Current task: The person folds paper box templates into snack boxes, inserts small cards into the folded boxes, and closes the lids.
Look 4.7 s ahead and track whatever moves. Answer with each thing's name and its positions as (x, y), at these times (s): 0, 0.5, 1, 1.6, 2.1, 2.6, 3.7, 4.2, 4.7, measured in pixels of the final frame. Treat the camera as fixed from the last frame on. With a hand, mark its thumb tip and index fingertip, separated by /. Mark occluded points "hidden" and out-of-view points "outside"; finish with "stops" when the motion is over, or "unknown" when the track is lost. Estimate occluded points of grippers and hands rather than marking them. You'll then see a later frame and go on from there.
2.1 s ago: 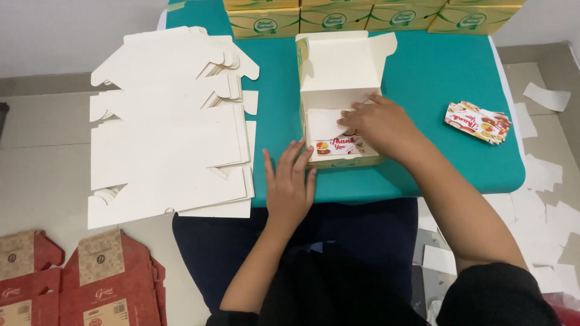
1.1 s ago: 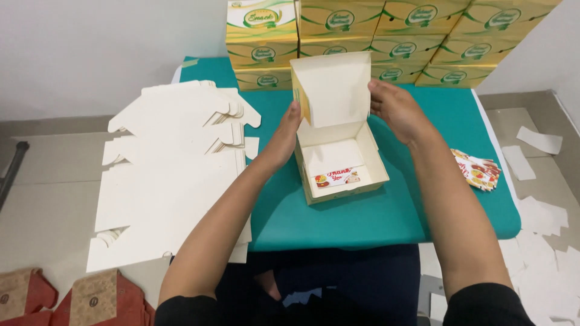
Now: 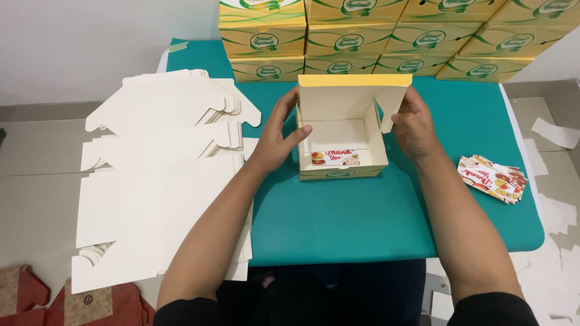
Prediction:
yellow and white snack box: (343, 134) (342, 134) (342, 134) (337, 128) (335, 123) (333, 122) (331, 122) (328, 121) (278, 75)
thank-you card: (335, 157) (335, 158) (335, 157) (330, 145) (330, 144) hidden hidden hidden hidden
left hand: (314, 126)/(300, 86) (312, 128)/(299, 87) (308, 128)/(301, 87) (297, 132)/(303, 85) (315, 153)/(309, 106) (320, 158)/(307, 114) (314, 150)/(290, 86) (289, 105)/(279, 90) (267, 139)/(232, 97)
right hand: (394, 122)/(388, 81) (394, 124)/(389, 84) (392, 127)/(387, 90) (380, 124)/(370, 88) (353, 148)/(352, 108) (360, 150)/(353, 114) (362, 143)/(369, 83) (357, 158)/(358, 98) (325, 110)/(320, 62)

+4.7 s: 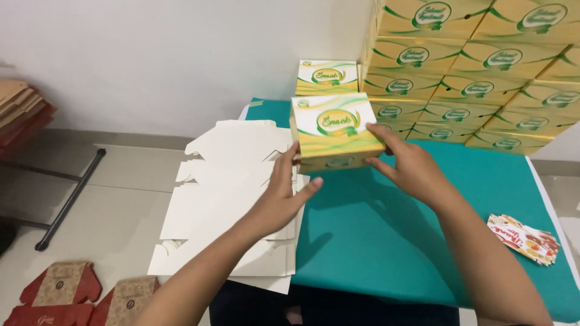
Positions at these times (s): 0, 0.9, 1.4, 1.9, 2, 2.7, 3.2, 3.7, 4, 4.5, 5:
yellow and white snack box: (335, 129) (329, 70) (329, 70) (329, 70) (329, 70) hidden hidden hidden hidden hidden hidden
die-cut snack box template: (227, 195) (227, 195) (224, 194) (215, 194) (200, 209) (384, 238) (385, 216) (392, 222) (395, 222) (399, 248) (391, 223)
left hand: (323, 175)/(296, 142) (276, 166)/(271, 139) (199, 265)/(195, 223) (176, 246)/(181, 227) (171, 245)/(179, 232) (364, 271)/(364, 252) (378, 311)/(375, 269) (384, 323)/(383, 277) (382, 315)/(382, 272) outside (399, 302)/(390, 258)
right hand: (367, 160)/(367, 123) (328, 140)/(328, 119) (246, 264)/(240, 234) (249, 239)/(229, 228) (240, 241)/(218, 231) (389, 300)/(391, 277) (370, 293)/(376, 257) (408, 295)/(398, 269) (410, 293)/(396, 269) (422, 293)/(418, 282) (407, 215)/(397, 195)

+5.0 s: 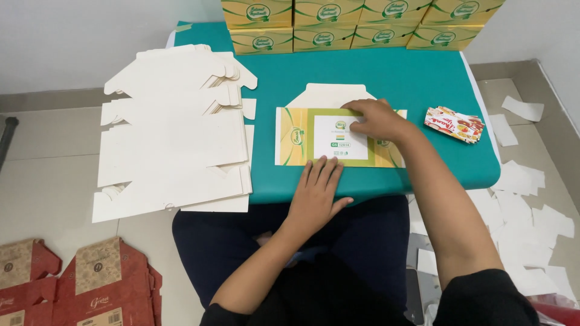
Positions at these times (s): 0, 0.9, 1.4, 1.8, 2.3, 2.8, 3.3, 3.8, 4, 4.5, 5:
die-cut snack box template: (339, 129) (337, 132) (339, 130) (339, 130) (346, 139) (342, 121) (342, 123) (345, 125) stops
left hand: (353, 199)/(342, 164) (343, 198)/(330, 166) (343, 201)/(328, 168) (329, 183)/(307, 148) (305, 167)/(273, 138) (353, 203)/(342, 164) (348, 200)/(333, 164) (348, 202)/(335, 166) (347, 201)/(336, 164) (347, 202)/(334, 164) (345, 209)/(339, 169)
right hand: (355, 125)/(345, 109) (358, 169)/(354, 164) (329, 171)/(329, 166) (367, 173)/(399, 143) (398, 156)/(409, 152) (375, 153)/(396, 136) (388, 166)/(382, 163) (376, 171)/(370, 166) (386, 168)/(384, 164) (383, 151)/(381, 140) (401, 117)/(401, 113)

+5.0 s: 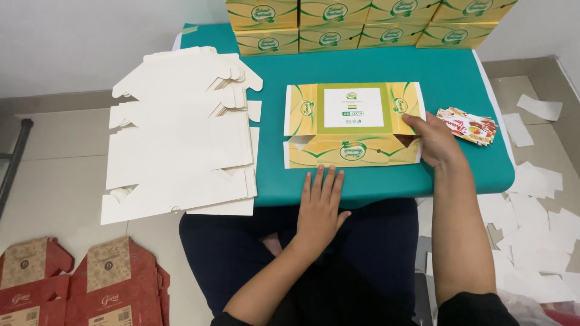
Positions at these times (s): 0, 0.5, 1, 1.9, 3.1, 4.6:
die-cut snack box template: (353, 125) (353, 116) (334, 133) (325, 138) (326, 137) (326, 127)
left hand: (349, 213)/(343, 173) (291, 192)/(291, 181) (268, 177)/(277, 169) (267, 183)/(265, 163) (263, 186)/(263, 163) (288, 183)/(273, 161)
right hand: (408, 119)/(408, 115) (341, 162)/(319, 149) (300, 195)/(301, 169) (272, 181)/(269, 163) (281, 200)/(278, 188) (329, 169)/(327, 160)

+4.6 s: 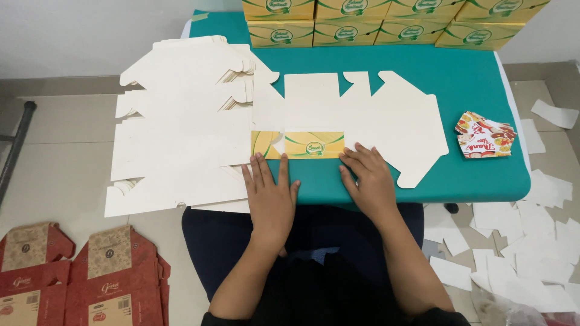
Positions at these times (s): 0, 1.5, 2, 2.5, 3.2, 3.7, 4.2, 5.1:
die-cut snack box template: (340, 122) (328, 132) (331, 130) (331, 129) (333, 128) (331, 125) (335, 126) (328, 127)
left hand: (298, 179)/(284, 156) (341, 206)/(338, 163) (342, 205)/(339, 164) (342, 205)/(339, 163) (344, 204)/(340, 161) (344, 203)/(340, 161) (375, 213)/(365, 167) (411, 212)/(402, 162)
right hand: (341, 166)/(340, 156) (348, 164)/(348, 160) (359, 179)/(357, 168) (387, 190)/(388, 172) (398, 187)/(385, 169) (393, 159)/(396, 147) (380, 174)/(380, 158) (423, 171)/(425, 155)

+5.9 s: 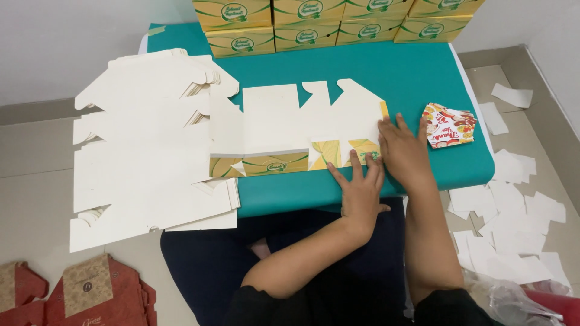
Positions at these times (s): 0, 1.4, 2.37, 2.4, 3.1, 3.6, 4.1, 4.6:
die-cut snack box template: (304, 129) (313, 148) (315, 144) stops
left hand: (388, 209)/(379, 159) (240, 197)/(247, 185) (248, 191)/(222, 168) (249, 191)/(222, 168) (266, 198)/(233, 176) (266, 199)/(241, 171) (288, 227)/(265, 174) (302, 216)/(276, 170)
right hand: (381, 137)/(380, 125) (340, 215)/(328, 204) (247, 166)/(247, 143) (248, 165)/(246, 148) (265, 197)/(260, 178) (272, 200)/(267, 182) (287, 212)/(269, 181) (306, 185)/(299, 173)

